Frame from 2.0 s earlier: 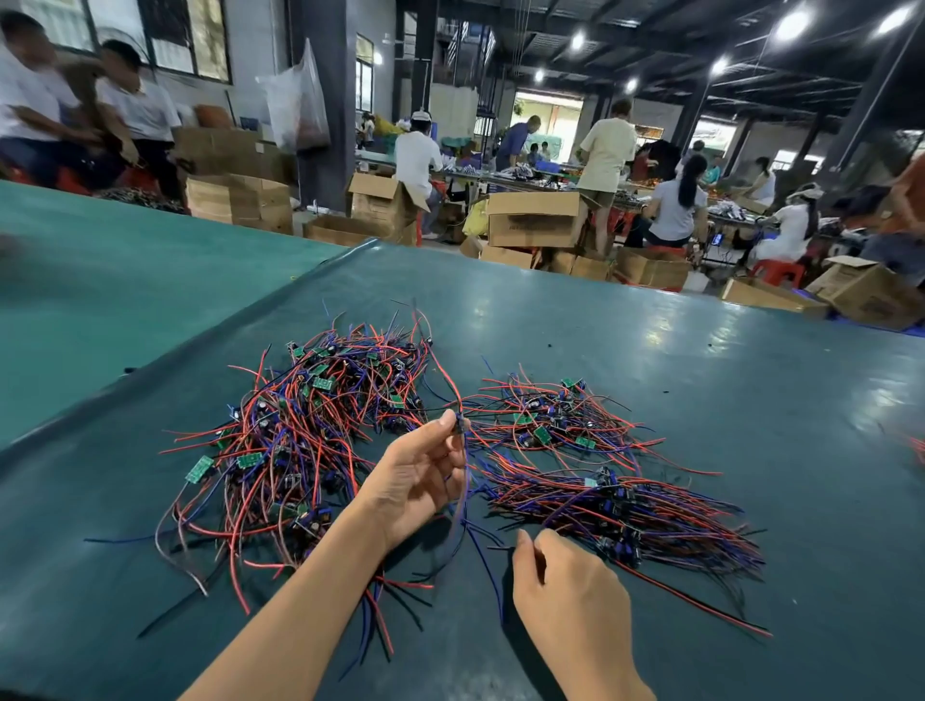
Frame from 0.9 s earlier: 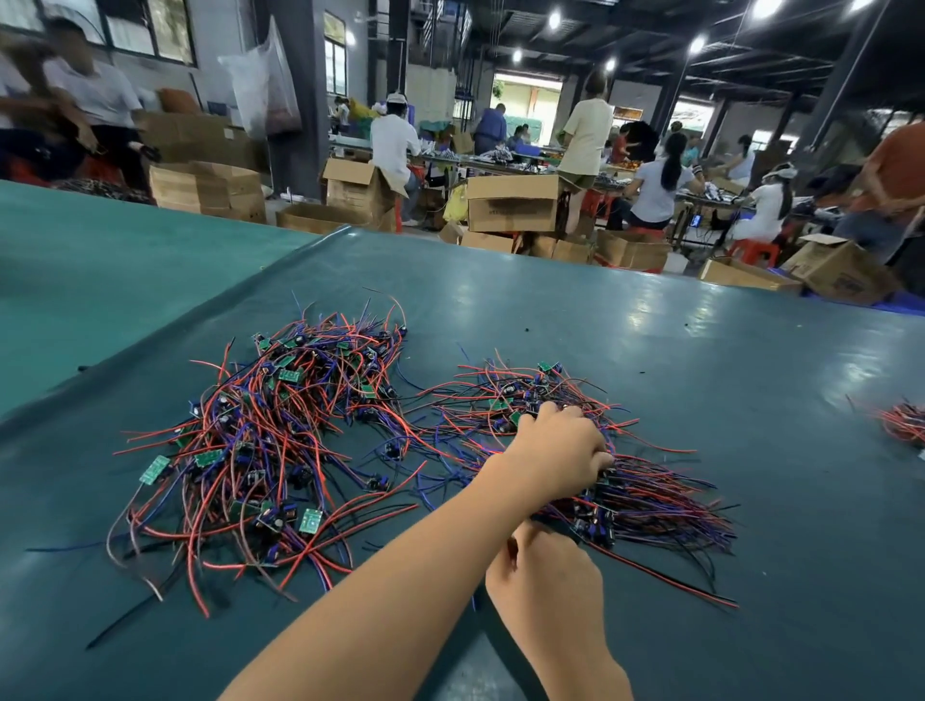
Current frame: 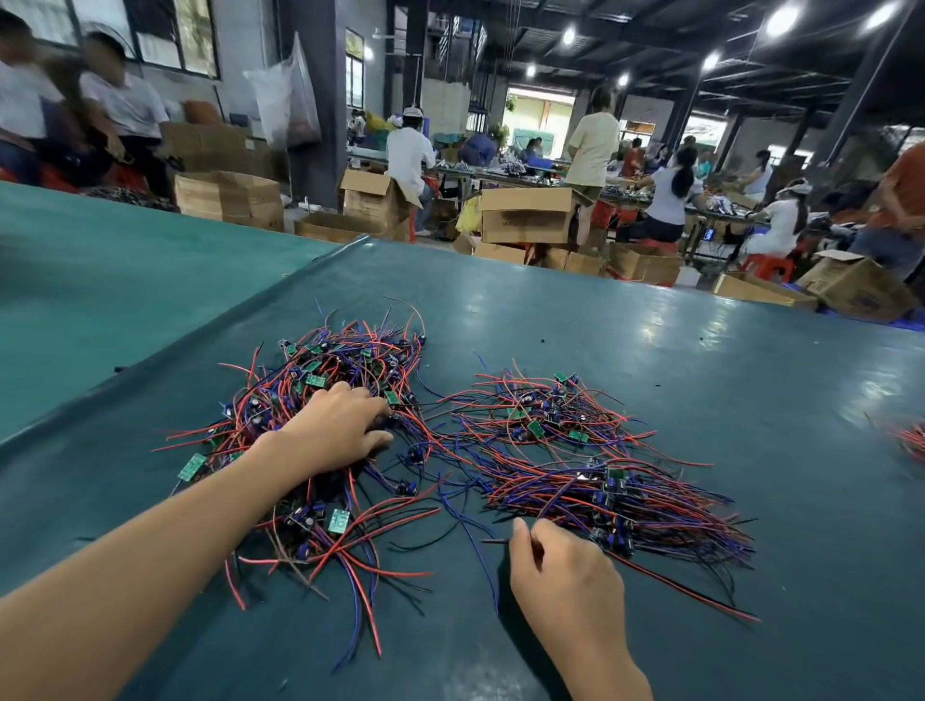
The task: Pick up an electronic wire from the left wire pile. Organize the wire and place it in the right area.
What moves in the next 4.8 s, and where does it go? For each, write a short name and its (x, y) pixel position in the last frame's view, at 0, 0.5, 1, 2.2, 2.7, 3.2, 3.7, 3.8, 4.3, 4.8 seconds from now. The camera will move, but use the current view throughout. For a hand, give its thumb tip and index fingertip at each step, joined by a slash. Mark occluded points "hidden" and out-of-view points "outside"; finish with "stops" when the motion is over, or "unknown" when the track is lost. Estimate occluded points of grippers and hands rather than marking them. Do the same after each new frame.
red and blue wire with small circuit board: hidden hidden (397, 369) (486, 444) (493, 456) (490, 455) (478, 418) (478, 417) (469, 430) (452, 417)
left hand: (391, 435)/(386, 410) (391, 435)/(385, 414) (397, 341)/(393, 347) (498, 456)/(492, 453) (502, 474)/(488, 471) (505, 469)/(485, 468) (482, 427)/(488, 422) (481, 423)/(489, 421) (479, 434)/(478, 440) (457, 414)/(457, 421)
right hand: (519, 517)/(542, 571) (519, 515)/(540, 570) (515, 520)/(537, 570) (471, 414)/(462, 428) (501, 399)/(499, 419) (529, 356)/(525, 371) (487, 421)/(473, 433) (482, 431)/(467, 450) (466, 465)/(448, 491) (478, 500)/(458, 530)

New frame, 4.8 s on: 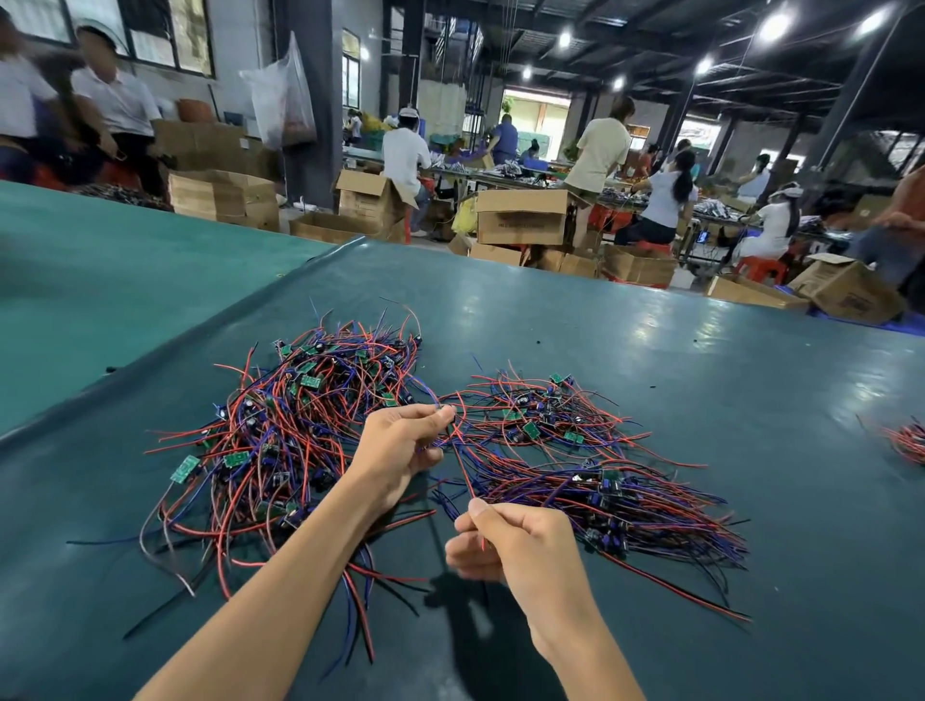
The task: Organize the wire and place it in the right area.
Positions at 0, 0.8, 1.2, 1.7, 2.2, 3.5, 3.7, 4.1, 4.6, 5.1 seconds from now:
red and blue wire with small circuit board: (448, 419) (441, 414) (433, 402) (418, 405) (510, 411) (598, 462) (639, 426) (666, 459) hidden hidden
left hand: (453, 416)/(453, 423) (442, 412)/(450, 413) (436, 414)/(466, 399) (427, 412)/(453, 399) (510, 411)/(532, 414) (596, 464)/(598, 448) (635, 431)/(636, 425) (666, 463)/(673, 439) (555, 456)/(557, 392) (363, 416)/(358, 412)
right hand: (473, 503)/(453, 532) (475, 512)/(470, 575) (565, 509)/(545, 567) (528, 525)/(548, 593) (521, 525)/(543, 586) (523, 524)/(530, 555) (525, 516)/(531, 549) (509, 545)/(533, 585) (523, 525)/(528, 561) (524, 522)/(537, 583)

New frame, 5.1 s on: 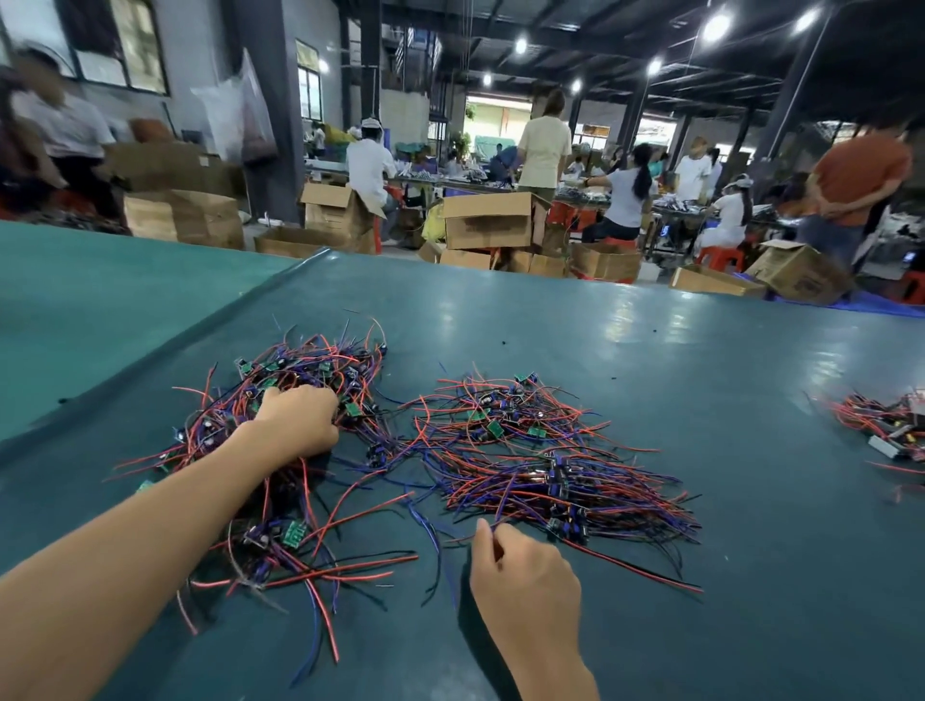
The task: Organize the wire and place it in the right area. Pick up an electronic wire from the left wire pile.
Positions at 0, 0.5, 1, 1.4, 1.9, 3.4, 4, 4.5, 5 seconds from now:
red and blue wire with small circuit board: hidden hidden (379, 400) (415, 338) (435, 412) (536, 387) hidden hidden hidden
red and blue wire with small circuit board: hidden hidden hidden hidden hidden hidden hidden (373, 458) (382, 428)
left hand: (326, 427)/(322, 424) (357, 420)/(349, 419) (390, 397)/(381, 393) (411, 324)/(424, 349) (434, 405)/(452, 420) (429, 445)/(428, 455) (347, 429)/(358, 441) (340, 434)/(354, 447) (340, 435)/(361, 445)
right hand: (484, 517)/(498, 574) (485, 516)/(503, 574) (484, 518)/(504, 576) (483, 516)/(502, 572) (472, 519)/(468, 510) (532, 386)/(537, 390) (388, 421)/(385, 418) (374, 453)/(382, 440) (378, 370)/(383, 381)

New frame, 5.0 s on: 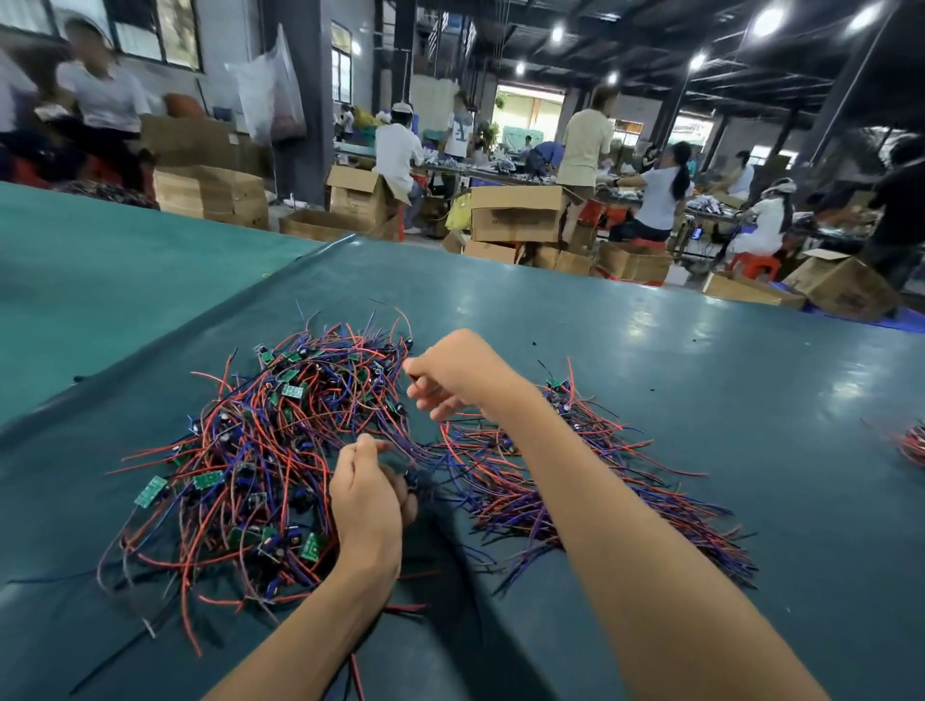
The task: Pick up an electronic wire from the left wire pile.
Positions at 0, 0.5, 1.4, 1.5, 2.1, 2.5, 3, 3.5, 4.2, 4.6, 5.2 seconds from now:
red and blue wire with small circuit board: (409, 434) (494, 391) (555, 388) (554, 388) hidden hidden hidden hidden hidden hidden hidden
red and blue wire with green circuit board: hidden hidden hidden hidden hidden hidden (406, 370) (396, 292) (388, 293) (418, 353) (407, 303)
left hand: (364, 438)/(386, 451) (479, 458)/(486, 452) (465, 465)/(473, 466) (462, 464)/(470, 465) (403, 434)/(414, 417) (404, 411)/(391, 404) (440, 355)/(422, 358) (434, 259)/(413, 279) (389, 281)/(385, 234) (411, 336)/(417, 288) (397, 297)/(405, 257)
right hand: (408, 370)/(413, 382) (500, 390)/(486, 379) (563, 392)/(560, 390) (570, 386)/(571, 378) (429, 478)/(426, 458) (415, 485)/(415, 481) (420, 484)/(425, 468) (417, 485)/(429, 490) (412, 486)/(425, 491) (413, 462)/(417, 436) (377, 497)/(384, 470)

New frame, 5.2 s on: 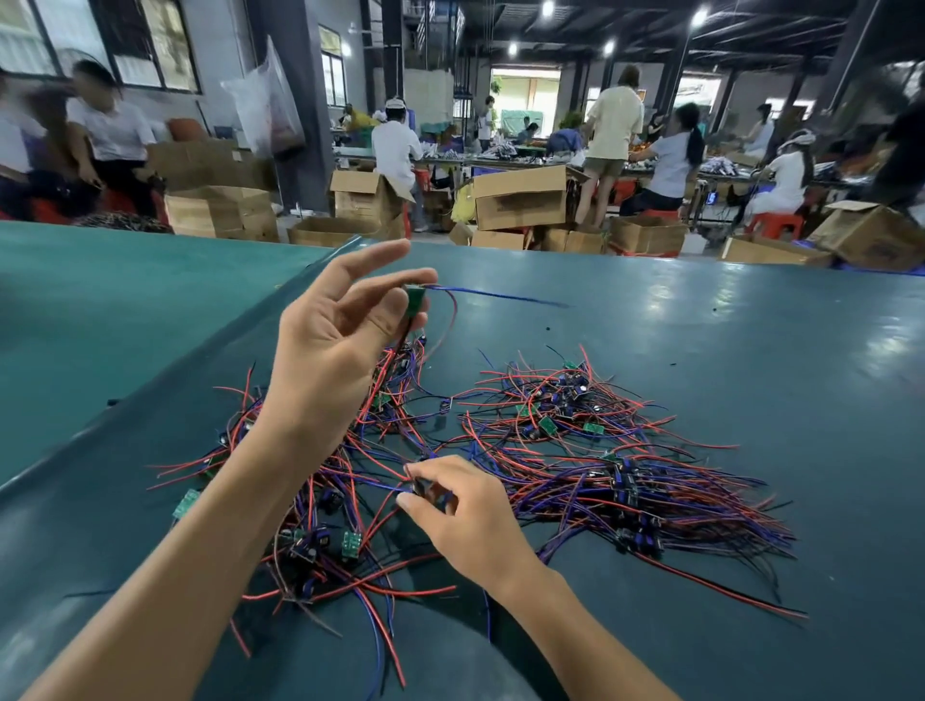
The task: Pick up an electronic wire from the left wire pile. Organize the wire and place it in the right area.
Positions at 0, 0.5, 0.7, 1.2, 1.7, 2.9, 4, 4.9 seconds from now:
red and blue wire with green circuit board: (412, 301) (467, 420) (462, 433) (461, 441) (451, 459) (453, 458) (448, 457) (487, 456)
left hand: (401, 295)/(405, 255) (472, 434)/(472, 348) (470, 454)/(458, 366) (459, 457)/(438, 450) (456, 428)/(465, 457) (454, 401)/(453, 424) (437, 364)/(425, 377) (501, 451)/(503, 470)
right hand: (403, 494)/(408, 466) (467, 453)/(451, 447) (478, 433)/(451, 431) (466, 434)/(452, 427) (451, 453)/(438, 454) (448, 443)/(432, 471) (445, 459)/(432, 491) (492, 425)/(468, 432)

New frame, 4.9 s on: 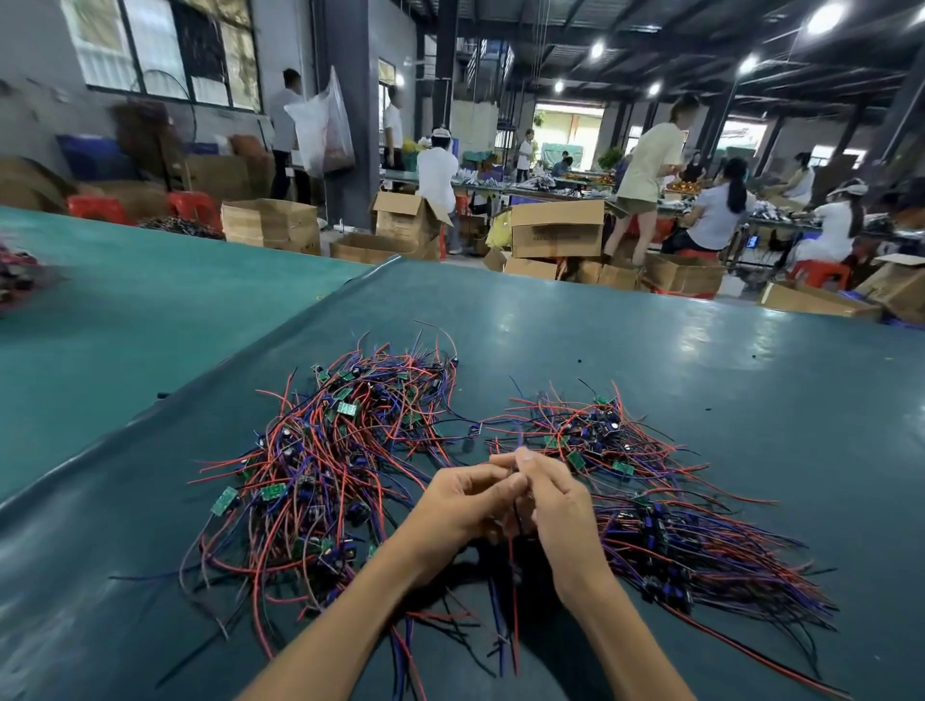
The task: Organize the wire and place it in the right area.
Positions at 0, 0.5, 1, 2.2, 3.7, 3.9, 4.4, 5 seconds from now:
red and blue wire with green circuit board: (516, 484) (482, 449) (475, 445) (456, 431) (616, 500) (641, 503) (636, 507) hidden
left hand: (532, 481)/(531, 501) (492, 468)/(497, 460) (482, 464)/(475, 447) (462, 447)/(460, 433) (506, 494)/(493, 520) (519, 492)/(508, 517) (551, 483)/(537, 508) (460, 396)/(453, 404)
right hand: (522, 454)/(497, 459) (488, 468)/(483, 509) (475, 492)/(465, 526) (544, 539)/(565, 620) (655, 502)/(638, 500) (720, 510)/(706, 505) (773, 517)/(772, 526) (691, 454)/(701, 444)

